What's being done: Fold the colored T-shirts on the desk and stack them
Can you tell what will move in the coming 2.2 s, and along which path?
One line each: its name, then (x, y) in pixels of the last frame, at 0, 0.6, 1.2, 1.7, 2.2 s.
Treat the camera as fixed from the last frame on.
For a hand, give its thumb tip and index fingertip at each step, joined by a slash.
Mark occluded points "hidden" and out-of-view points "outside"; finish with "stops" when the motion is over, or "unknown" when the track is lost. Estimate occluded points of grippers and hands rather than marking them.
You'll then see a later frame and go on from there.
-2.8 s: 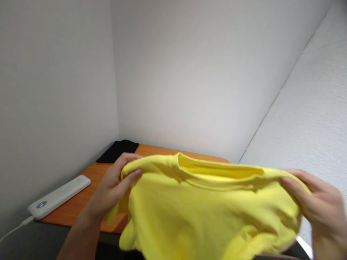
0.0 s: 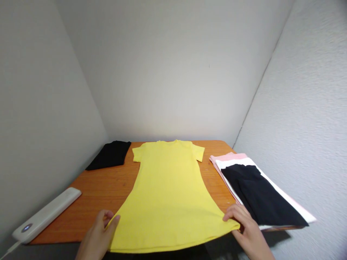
yellow T-shirt: (170, 191) (169, 190) (171, 184) (170, 187) (177, 185)
left hand: (116, 215)/(111, 220) (150, 166)/(149, 163) (163, 162)/(162, 156) stops
right hand: (232, 226)/(227, 224) (185, 171)/(182, 159) (165, 163)/(168, 157) (169, 164)/(172, 157) (186, 162)/(190, 155)

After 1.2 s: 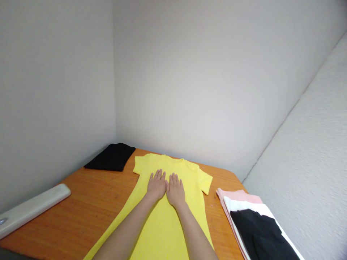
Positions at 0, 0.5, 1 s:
yellow T-shirt: (167, 213) (166, 216) (174, 216)
right hand: (167, 183)/(171, 177) (171, 186)/(175, 178) (190, 189)/(195, 181)

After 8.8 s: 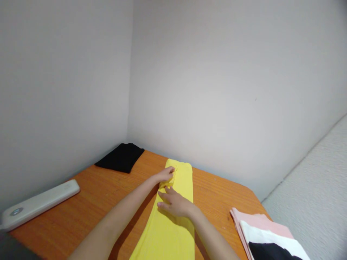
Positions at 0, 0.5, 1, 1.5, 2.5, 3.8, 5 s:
yellow T-shirt: (172, 219) (172, 213) (175, 213) (169, 227) outside outside (159, 255)
left hand: (174, 177)/(177, 172) (179, 186)/(178, 174) (178, 185)/(175, 174) (177, 189)/(181, 175) outside/(151, 255) outside outside
right hand: (160, 200)/(160, 194) (165, 169)/(167, 164) (161, 171)/(167, 163) (167, 181)/(174, 171) outside (163, 224)/(159, 221) (170, 228)/(175, 205)

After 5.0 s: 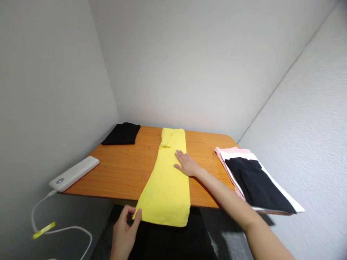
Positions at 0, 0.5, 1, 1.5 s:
left hand: (142, 209)/(138, 216) (147, 214)/(143, 212) (144, 225)/(149, 210) unknown
right hand: (175, 165)/(175, 154) (194, 218)/(182, 190) (197, 219)/(188, 210) (210, 194)/(204, 195)

